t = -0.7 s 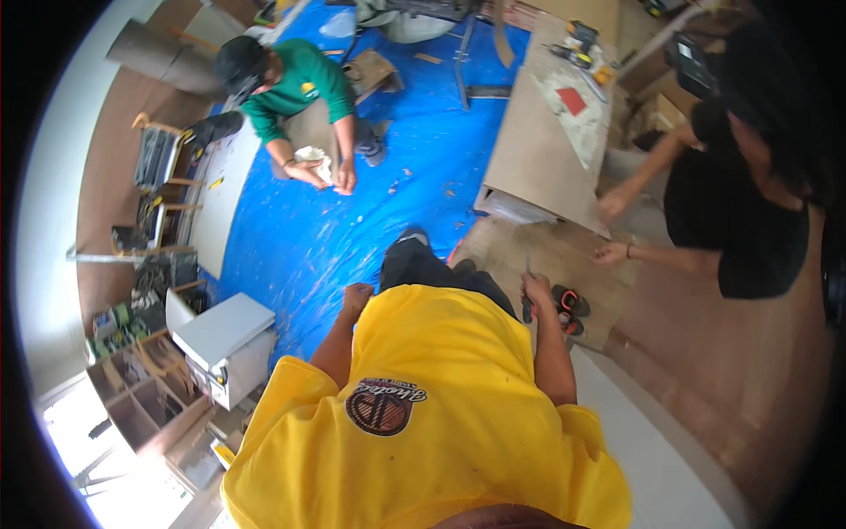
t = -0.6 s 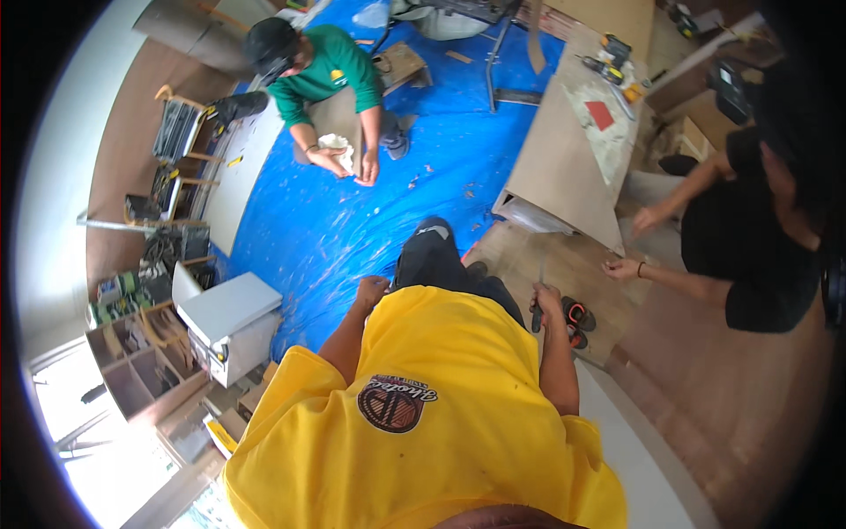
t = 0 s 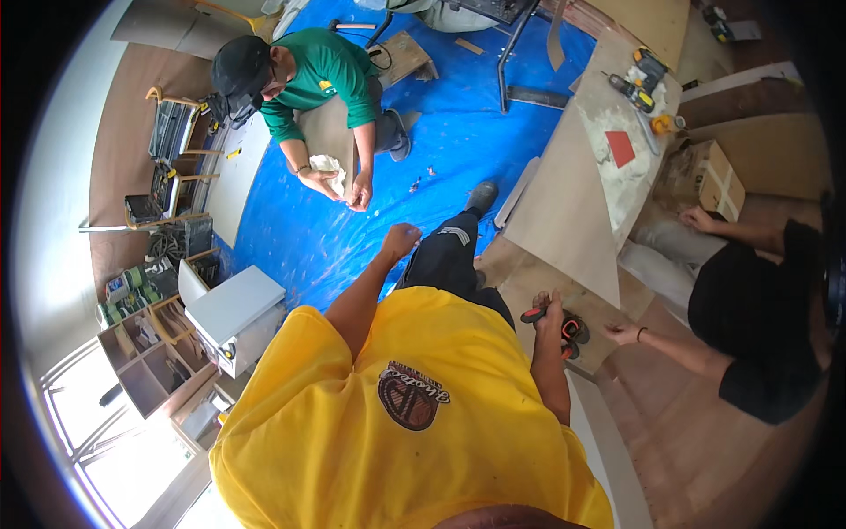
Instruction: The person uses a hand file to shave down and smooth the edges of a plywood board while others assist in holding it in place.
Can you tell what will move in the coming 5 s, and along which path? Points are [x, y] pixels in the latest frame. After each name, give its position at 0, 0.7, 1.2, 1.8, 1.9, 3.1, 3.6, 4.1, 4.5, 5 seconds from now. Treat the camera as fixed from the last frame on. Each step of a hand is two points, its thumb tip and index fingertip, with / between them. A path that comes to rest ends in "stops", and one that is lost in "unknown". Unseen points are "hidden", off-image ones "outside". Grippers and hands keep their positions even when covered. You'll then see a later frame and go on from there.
triangular plywood board: [571, 218] [571, 218] [562, 210] [570, 217] [570, 220] [597, 242] [593, 234] [597, 228] [595, 226] [585, 232]
hand file with red and black handle: [546, 309] [548, 305] [563, 316] [590, 313] [591, 315] [658, 216] [652, 205] [636, 294] [573, 354] [537, 343]
left hand: [420, 234]/[418, 239] [502, 175]/[492, 176] [557, 135]/[537, 135] [532, 126]/[512, 136] [532, 128]/[512, 140] [491, 230]/[498, 238] [493, 231]/[503, 239] [495, 240]/[496, 249] [485, 239]/[476, 240] [388, 248]/[387, 253]
right hand: [557, 289]/[550, 291] [565, 284]/[555, 285] [582, 306]/[570, 305] [607, 295]/[598, 295] [610, 295]/[601, 295] [650, 200]/[651, 210] [644, 193]/[647, 199] [629, 293]/[634, 294] [571, 351]/[564, 357] [528, 352]/[523, 357]

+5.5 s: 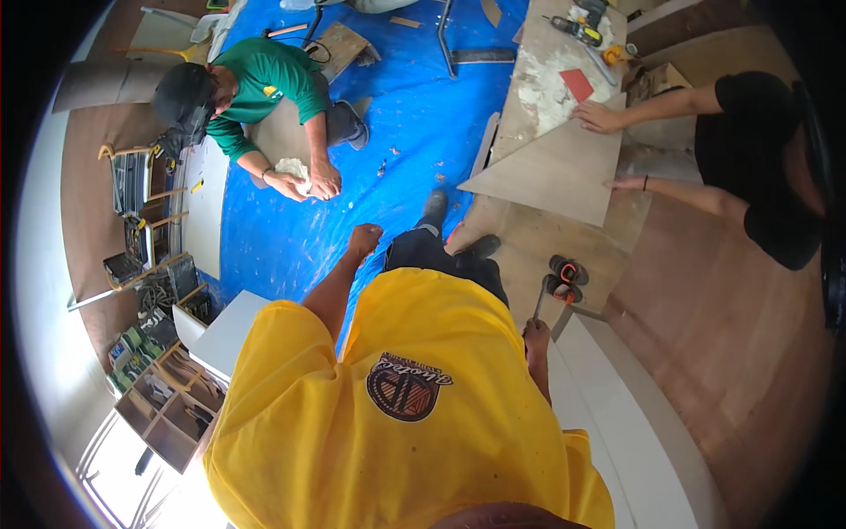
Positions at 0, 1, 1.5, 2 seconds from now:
left hand: [379, 228]/[380, 231] [412, 251]/[407, 257] [414, 253]/[412, 255] [455, 201]/[449, 190]
right hand: [529, 317]/[525, 321] [533, 331]/[532, 332] [532, 333]/[531, 335] [546, 313]/[543, 313]

